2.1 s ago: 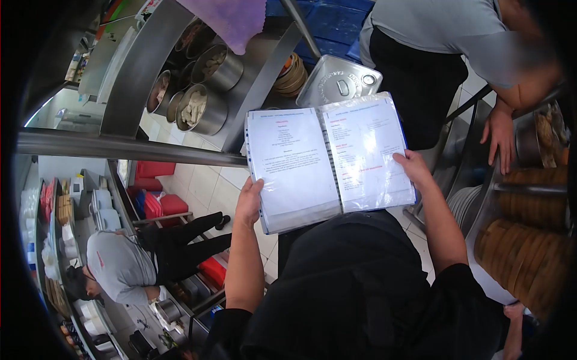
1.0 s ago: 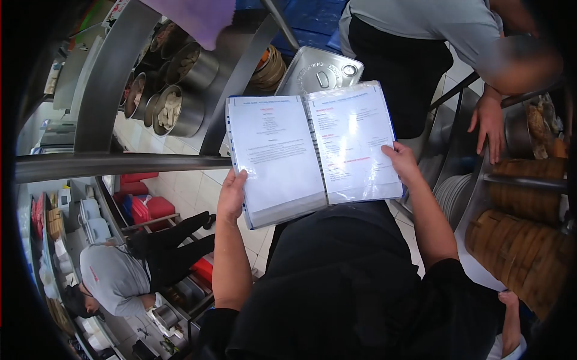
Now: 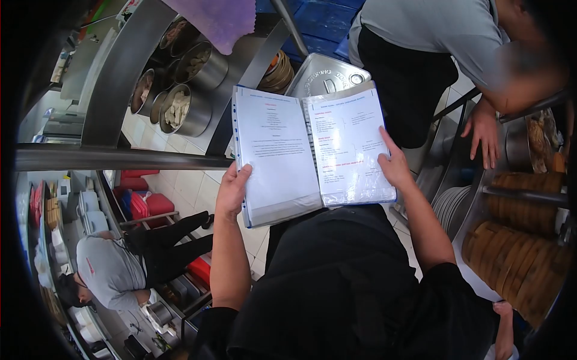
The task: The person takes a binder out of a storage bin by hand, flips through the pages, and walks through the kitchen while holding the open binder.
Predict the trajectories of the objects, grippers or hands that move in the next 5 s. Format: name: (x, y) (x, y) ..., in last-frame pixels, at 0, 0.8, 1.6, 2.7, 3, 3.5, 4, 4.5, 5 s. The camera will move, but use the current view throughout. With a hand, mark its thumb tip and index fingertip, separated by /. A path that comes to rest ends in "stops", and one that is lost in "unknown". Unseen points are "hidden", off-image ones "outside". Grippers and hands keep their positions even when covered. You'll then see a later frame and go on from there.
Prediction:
blue binder with plastic-sleeved pages: (313, 153) (305, 152) (302, 152) (304, 162) (307, 166) stops
left hand: (249, 165)/(254, 158) (261, 161)/(268, 156) (272, 159)/(282, 153) (252, 177)/(258, 173) (241, 192)/(247, 188) (243, 198)/(249, 192) (247, 198)/(250, 192) stops
right hand: (383, 155)/(378, 133) (359, 151)/(360, 142) (323, 167)/(341, 141) (365, 148)/(364, 147) (371, 151)/(371, 152) (378, 156)/(376, 157) (380, 158)/(378, 159) stops

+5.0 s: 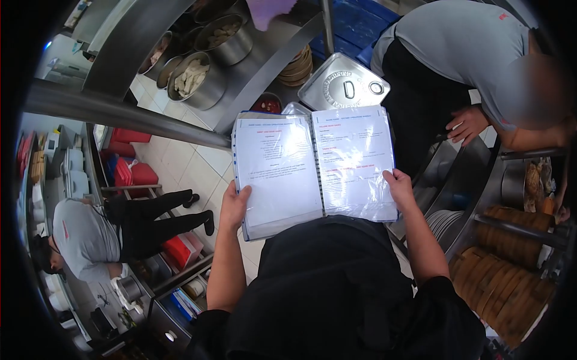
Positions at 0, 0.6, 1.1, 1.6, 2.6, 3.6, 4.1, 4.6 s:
left hand: (248, 188)/(248, 180) (252, 185)/(250, 180) (251, 185)/(252, 178) (250, 185)/(253, 177) (251, 188)/(254, 175) (253, 185)/(254, 176) (251, 186)/(253, 177) (255, 175)/(258, 166)

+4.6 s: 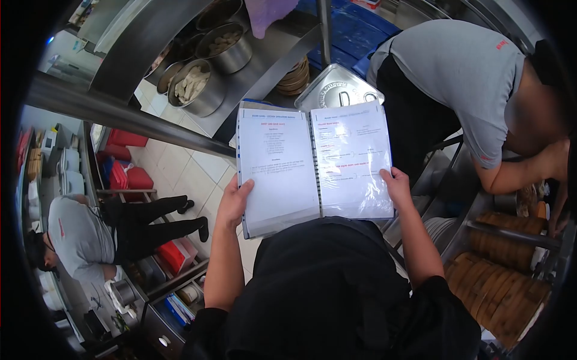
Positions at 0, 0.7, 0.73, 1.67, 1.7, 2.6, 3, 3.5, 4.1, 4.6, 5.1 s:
left hand: (252, 181)/(255, 173) (254, 172)/(257, 165) (254, 171)/(257, 164) (254, 164)/(253, 155) (254, 164)/(253, 155) (252, 167)/(253, 161) (253, 171)/(253, 165) (250, 169)/(251, 163) (252, 162)/(253, 156) stops
right hand: (381, 172)/(379, 172) (379, 168)/(378, 169) (379, 168)/(378, 169) (374, 168)/(374, 167) (374, 168)/(374, 167) (376, 171)/(380, 167) (376, 171)/(381, 167) (374, 167)/(379, 166) (376, 160)/(377, 163) (375, 163)/(381, 162) (381, 166)/(393, 161)

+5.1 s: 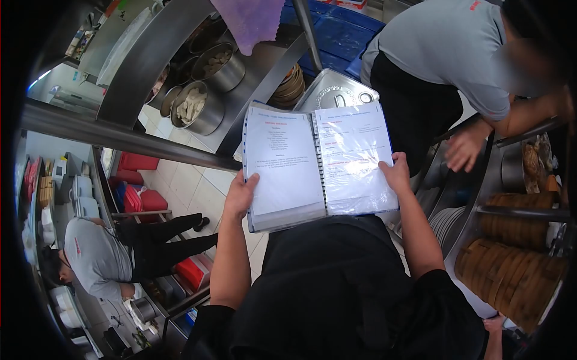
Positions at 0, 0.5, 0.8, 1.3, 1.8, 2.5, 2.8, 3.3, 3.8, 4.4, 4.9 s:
blue binder with plastic-sleeved pages: (319, 165) (321, 165) (324, 164) (333, 163) (335, 164) (337, 165) (336, 164) (335, 164) (333, 163) stops
left hand: (257, 175)/(258, 169) (258, 178)/(258, 170) (262, 178)/(262, 168) (270, 179)/(270, 170) (273, 179)/(273, 171) (273, 177)/(275, 169) (272, 180)/(273, 170) (271, 180)/(273, 171) (270, 178)/(272, 169) (269, 179)/(270, 170) (273, 173)/(275, 165)
right hand: (382, 163)/(394, 157) (383, 165)/(382, 155) (387, 163)/(381, 152) (391, 158)/(391, 152) (394, 158)/(394, 153) (396, 160)/(395, 156) (396, 159)/(395, 157) (394, 159)/(393, 155) (391, 158)/(391, 154) (392, 158)/(391, 156) (385, 158)/(387, 153)

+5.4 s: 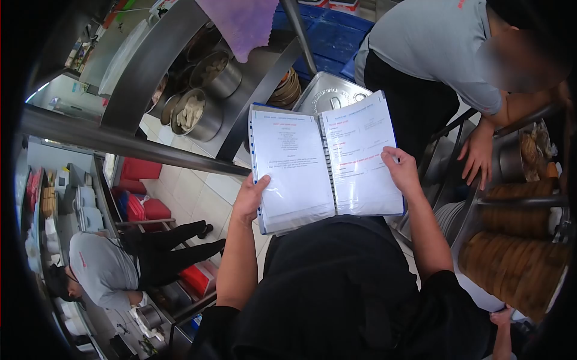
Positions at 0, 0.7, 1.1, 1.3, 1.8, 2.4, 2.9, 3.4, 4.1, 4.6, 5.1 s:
blue binder with plastic-sleeved pages: (326, 165) (333, 168) (337, 168) (339, 167) (341, 166) (340, 164) (340, 164) stops
left hand: (269, 176)/(272, 170) (270, 184)/(272, 177) (274, 187)/(276, 179) (277, 189)/(279, 180) (281, 188)/(284, 179) (280, 186)/(282, 176) (279, 185)/(281, 176) (279, 185)/(281, 175) (277, 183)/(278, 174) stops
right hand: (383, 155)/(384, 151) (394, 160)/(394, 157) stops

